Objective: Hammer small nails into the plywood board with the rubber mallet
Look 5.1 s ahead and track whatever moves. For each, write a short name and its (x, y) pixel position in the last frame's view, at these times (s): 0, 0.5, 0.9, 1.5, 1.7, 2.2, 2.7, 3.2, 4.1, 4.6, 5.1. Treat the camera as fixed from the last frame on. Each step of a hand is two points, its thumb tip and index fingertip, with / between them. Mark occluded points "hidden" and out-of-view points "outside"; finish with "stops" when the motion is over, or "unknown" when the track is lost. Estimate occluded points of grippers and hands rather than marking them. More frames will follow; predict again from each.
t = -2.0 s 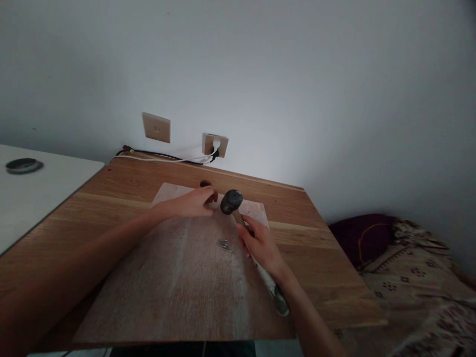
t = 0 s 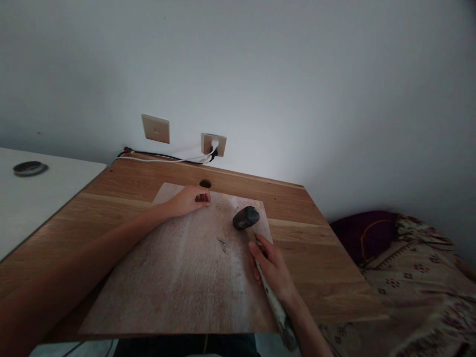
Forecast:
rubber mallet with black head and white handle: (261, 258) (233, 225) (237, 234) (261, 264) (260, 266) (261, 267) (261, 256) (244, 235) (220, 221) (258, 259) (259, 259)
small metal nail: hidden hidden hidden (224, 245) (222, 232) (200, 200) (199, 199) (200, 201) (194, 202) (192, 203) hidden
small metal nail: hidden hidden hidden hidden hidden hidden hidden hidden hidden (230, 243) (194, 199)
left hand: (209, 205)/(208, 204) (209, 205)/(213, 197) (204, 205)/(206, 200) (222, 244)/(225, 248) (216, 230)/(219, 233) (200, 202)/(201, 202) (198, 201)/(200, 201) (199, 203)/(200, 202) (197, 202)/(203, 193) (224, 243)/(230, 246) (197, 201)/(201, 203)
right hand: (247, 240)/(246, 246) (221, 215)/(218, 216) (225, 223)/(223, 225) (249, 244)/(251, 254) (250, 244)/(251, 254) (249, 244)/(251, 254) (249, 237)/(248, 236) (231, 222)/(230, 225) (210, 214)/(208, 216) (247, 240)/(249, 248) (248, 240)/(249, 249)

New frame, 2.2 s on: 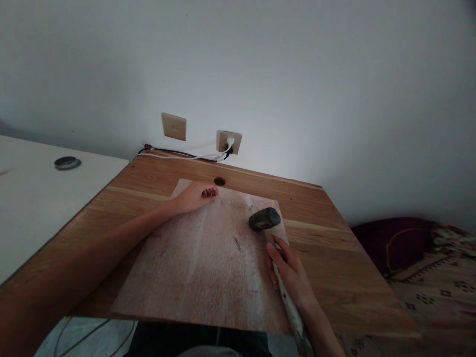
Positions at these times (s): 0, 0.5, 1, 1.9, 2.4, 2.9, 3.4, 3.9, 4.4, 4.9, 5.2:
rubber mallet with black head and white handle: (277, 266) (278, 255) (261, 233) (236, 217) (274, 258) (275, 258) (266, 246) (228, 216) (270, 249) stops
small metal nail: hidden hidden hidden hidden (245, 239) (210, 195) (206, 195) (203, 196) hidden hidden hidden
small metal nail: hidden hidden hidden hidden hidden hidden hidden hidden hidden (224, 215) (197, 194)
left hand: (215, 198)/(217, 198) (213, 196)/(215, 197) (214, 199)/(215, 198) (212, 198)/(218, 189) (239, 239)/(244, 243) (212, 197)/(217, 199) (207, 196)/(209, 196) (206, 197)/(209, 188) (222, 217)/(227, 215) (220, 216)/(224, 217) (196, 195)/(198, 195)
right hand: (266, 242)/(266, 252) (265, 235)/(263, 234) (248, 219)/(245, 222) (226, 210)/(224, 212) (264, 238)/(264, 247) (265, 238)/(264, 247) (253, 227)/(254, 236) (214, 205)/(213, 209) (254, 229)/(257, 238) (261, 234)/(260, 244) (260, 235)/(262, 245)

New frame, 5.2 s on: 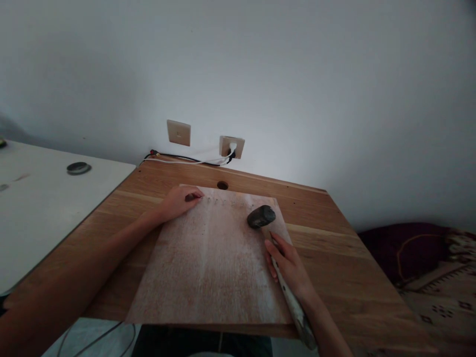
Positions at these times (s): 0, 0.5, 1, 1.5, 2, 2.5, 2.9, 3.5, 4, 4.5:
rubber mallet with black head and white handle: (275, 258) (236, 229) (222, 222) (277, 261) (264, 251) stops
left hand: (199, 199)/(202, 200) (200, 200)/(204, 194) (198, 201)/(202, 192) (199, 200)/(204, 196) (206, 197)/(209, 194) (212, 192)/(209, 196) (214, 191)/(211, 198) (220, 200)/(212, 207) (218, 188)/(217, 194) (228, 199)/(225, 203)
right hand: (263, 240)/(265, 251) (224, 219)/(225, 225) (209, 213)/(207, 215) (281, 235)/(274, 240) (262, 206)/(262, 205) (270, 186)/(264, 189) (250, 202)/(253, 206) (242, 204)/(245, 207) (241, 193)/(245, 202) (245, 192)/(242, 199)

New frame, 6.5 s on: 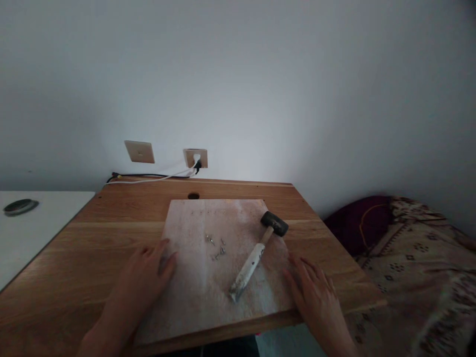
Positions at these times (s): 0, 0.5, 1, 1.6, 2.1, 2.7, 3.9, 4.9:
rubber mallet with black head and white handle: (259, 249) (259, 249) (259, 249) (255, 247) (277, 258) (274, 247) (279, 235) (276, 230)
plywood board: (218, 257) (282, 246) (252, 247) (216, 251) stops
left hand: (173, 256)/(172, 246) (250, 270)/(252, 253) (211, 272)/(214, 261) (189, 249)/(199, 247) (189, 246)/(191, 250) (246, 210)/(251, 212) (251, 211)/(256, 203) (252, 212)/(255, 203)
right hand: (287, 275)/(288, 257) (355, 270)/(346, 258) (327, 291)/(314, 273) (247, 240)/(247, 246) (272, 246)/(274, 240) (266, 242)/(271, 228) (270, 222)/(273, 219) (267, 218)/(269, 214)

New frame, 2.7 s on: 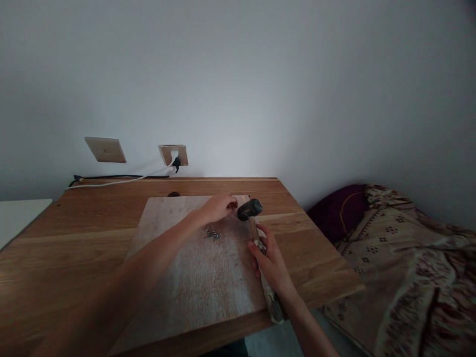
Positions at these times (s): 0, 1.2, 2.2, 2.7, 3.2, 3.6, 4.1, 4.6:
rubber mallet with black head and white handle: (258, 245) (262, 233) (257, 227) (252, 232) (255, 237) (253, 239) (253, 235) (251, 230)
left hand: (230, 208)/(235, 210) (235, 209)/(240, 200) stops
right hand: (249, 241)/(255, 226) (253, 220)/(257, 216) (249, 216)/(252, 211) (244, 220)/(247, 215) (247, 223)/(251, 218) (247, 224)/(249, 220) (248, 222)/(251, 219) (243, 218)/(246, 213)

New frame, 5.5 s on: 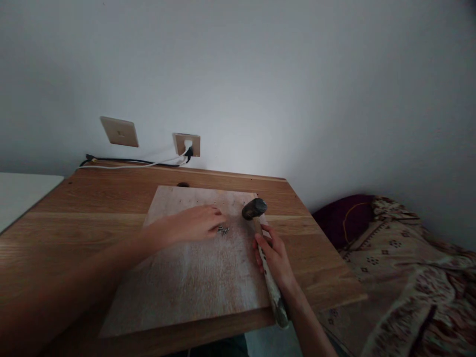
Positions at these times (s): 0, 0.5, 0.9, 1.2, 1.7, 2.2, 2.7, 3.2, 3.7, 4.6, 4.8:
rubber mallet with black head and white handle: (261, 247) (260, 248) (261, 247) (260, 247) (250, 228) (243, 224) (256, 247) (256, 246) (256, 246) (233, 221) (236, 223)
small metal nail: hidden (221, 225) (224, 200) (224, 203) (224, 202) (219, 200) hidden hidden hidden hidden hidden
small metal nail: hidden hidden hidden hidden hidden hidden (232, 229) (216, 200) stops
left hand: (217, 226)/(223, 227) (217, 222)/(222, 226) (220, 202)/(226, 202) (221, 203)/(227, 203) (222, 203)/(229, 198) (219, 202)/(222, 191) (226, 237)/(231, 232) (213, 203)/(217, 205) (216, 201)/(217, 202) (212, 202)/(217, 192) (211, 202)/(217, 192)
right hand: (255, 233)/(256, 227) (253, 233)/(254, 228) (254, 233)/(255, 227) (254, 233)/(255, 228) (242, 216)/(243, 212) (234, 215)/(234, 210) (247, 234)/(248, 226) (249, 233)/(249, 227) (248, 233)/(249, 227) (223, 213)/(224, 207) (226, 215)/(227, 210)

